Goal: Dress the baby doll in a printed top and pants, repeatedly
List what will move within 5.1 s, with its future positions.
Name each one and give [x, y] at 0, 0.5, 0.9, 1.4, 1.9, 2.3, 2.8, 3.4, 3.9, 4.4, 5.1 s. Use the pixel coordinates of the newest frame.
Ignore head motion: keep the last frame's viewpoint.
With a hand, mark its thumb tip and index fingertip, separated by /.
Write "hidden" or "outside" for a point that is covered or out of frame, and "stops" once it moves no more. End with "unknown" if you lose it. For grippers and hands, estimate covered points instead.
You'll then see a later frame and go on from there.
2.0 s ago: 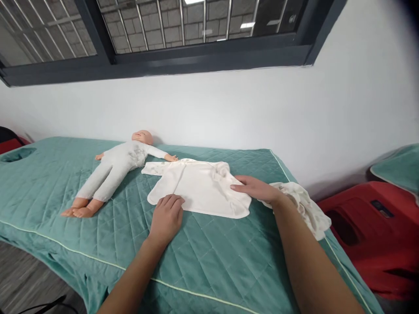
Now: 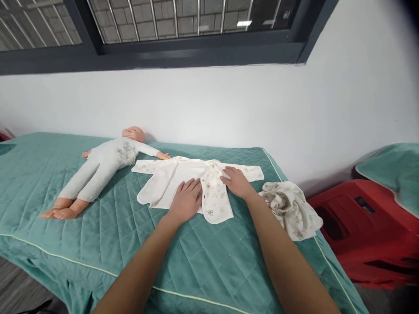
left hand: [202, 194]/[205, 182] [228, 182]/[229, 171] [219, 179]/[219, 175] [211, 183]/[214, 177] [217, 173]/[218, 165] [216, 172]/[217, 166] [216, 170]/[216, 167] [201, 174]/[199, 166] [190, 166]/[189, 162] [183, 162]/[186, 157] [184, 165]/[182, 155]
right hand: [225, 175]/[224, 170] [224, 168]/[225, 171] [228, 163]/[227, 162] [233, 172]/[234, 167] [244, 173]/[241, 167] [256, 171]/[258, 168] [264, 173]/[263, 165] [201, 185]/[199, 171] [197, 171]/[203, 165] [205, 167]/[212, 159] [204, 168]/[212, 158]

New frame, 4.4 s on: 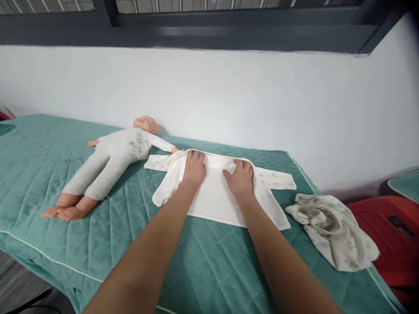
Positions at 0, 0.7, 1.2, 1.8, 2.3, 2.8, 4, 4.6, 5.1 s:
baby doll with white cloth body: [120, 147] [120, 147] [120, 147] [120, 147] [120, 147] [128, 129] [226, 179] [232, 182] [235, 184]
white printed baby top: [217, 186] [217, 185] [214, 190] [212, 186] [212, 186] [212, 186] [214, 192] [205, 193] [204, 192]
left hand: [202, 162]/[205, 157] [203, 165]/[201, 153] [208, 176]/[197, 166] [155, 170]/[158, 159] [99, 142]/[107, 148] [103, 127]/[120, 138] [190, 169]/[193, 167] [175, 162]/[177, 164] [170, 162]/[172, 161]
right hand: [226, 170]/[235, 161] [226, 170]/[235, 160] [220, 174]/[228, 167] [192, 180]/[195, 166] [143, 125]/[158, 124] unknown

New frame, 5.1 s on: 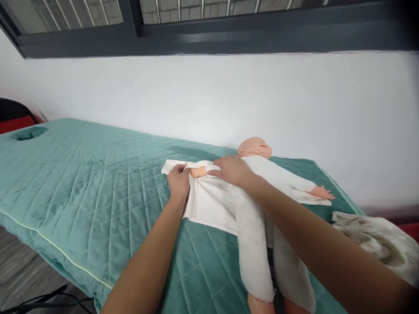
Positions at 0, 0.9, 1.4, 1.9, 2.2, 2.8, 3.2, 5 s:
baby doll with white cloth body: [261, 197] [259, 191] [254, 191] [239, 190] [234, 198] stops
white printed baby top: [223, 202] [226, 200] [235, 202] [245, 202] [236, 198] [224, 191] [227, 193] [227, 193]
left hand: [189, 169]/[190, 168] [199, 170]/[195, 169] [209, 165]/[209, 168] [236, 159]/[238, 162] [244, 176]/[246, 174] [218, 227]/[217, 221] [214, 227]/[217, 226] [256, 190]/[248, 173]
right hand: [209, 171]/[216, 170] [285, 177]/[288, 179] [279, 175]/[279, 181] [266, 181]/[264, 183] [259, 184]/[256, 183] [257, 184]/[255, 183] [257, 183]/[254, 182] [253, 183]/[253, 181]

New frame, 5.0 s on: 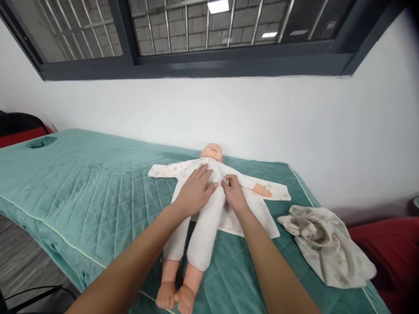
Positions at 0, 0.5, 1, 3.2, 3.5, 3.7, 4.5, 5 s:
baby doll with white cloth body: [203, 193] [203, 193] [199, 185] [198, 188] stops
white printed baby top: [208, 192] [208, 192] [208, 192] [216, 187] [209, 186] [206, 187] [204, 183] [203, 183]
left hand: [215, 183]/[213, 170] [256, 192]/[259, 193] [252, 180]/[256, 180] [244, 186]/[244, 179] [225, 172]/[226, 168] [215, 160]/[217, 163] [211, 159]/[208, 161] [201, 159]/[204, 154]

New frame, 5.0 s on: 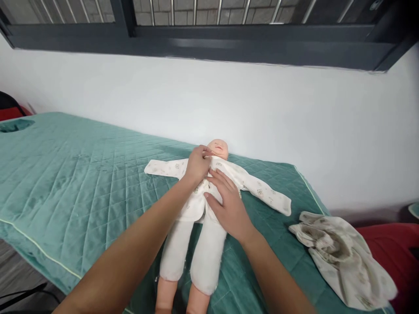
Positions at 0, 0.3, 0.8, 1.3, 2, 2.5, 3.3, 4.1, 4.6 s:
white printed baby top: [209, 186] [206, 186] [207, 188] [208, 189] [209, 189] [208, 191] stops
left hand: [208, 158]/[212, 152] [186, 182]/[190, 175] [172, 217]/[179, 199] [168, 217]/[169, 218] [172, 217]/[172, 206] [167, 221]/[169, 219] [168, 221]/[173, 210] [168, 218]/[174, 221] [166, 214]/[171, 222]
right hand: [208, 192]/[204, 178] [205, 195]/[203, 175] [233, 228]/[236, 207] [236, 230]/[235, 228] [234, 230]/[244, 217] [243, 244]/[242, 224] [244, 245]/[238, 231] [231, 240]/[232, 218] [209, 227]/[200, 208]

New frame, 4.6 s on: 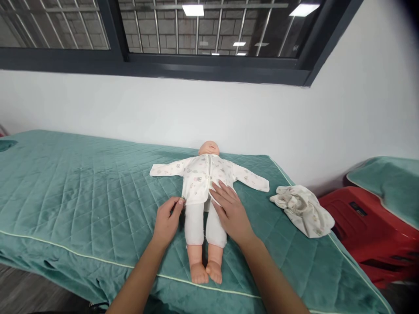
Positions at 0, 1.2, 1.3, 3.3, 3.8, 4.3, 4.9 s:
baby doll with white cloth body: [208, 181] [214, 173] stops
white printed baby top: [208, 178] [214, 170] [215, 169] [213, 173] [212, 167] [212, 164] [213, 174]
left hand: [182, 199]/[185, 207] [200, 159]/[206, 160] [200, 159]/[206, 160] [157, 159]/[150, 155] [204, 165]/[203, 158] [210, 182]/[208, 176] unknown
right hand: [215, 203]/[206, 191] [233, 162]/[226, 162] [234, 163]/[226, 162] unknown

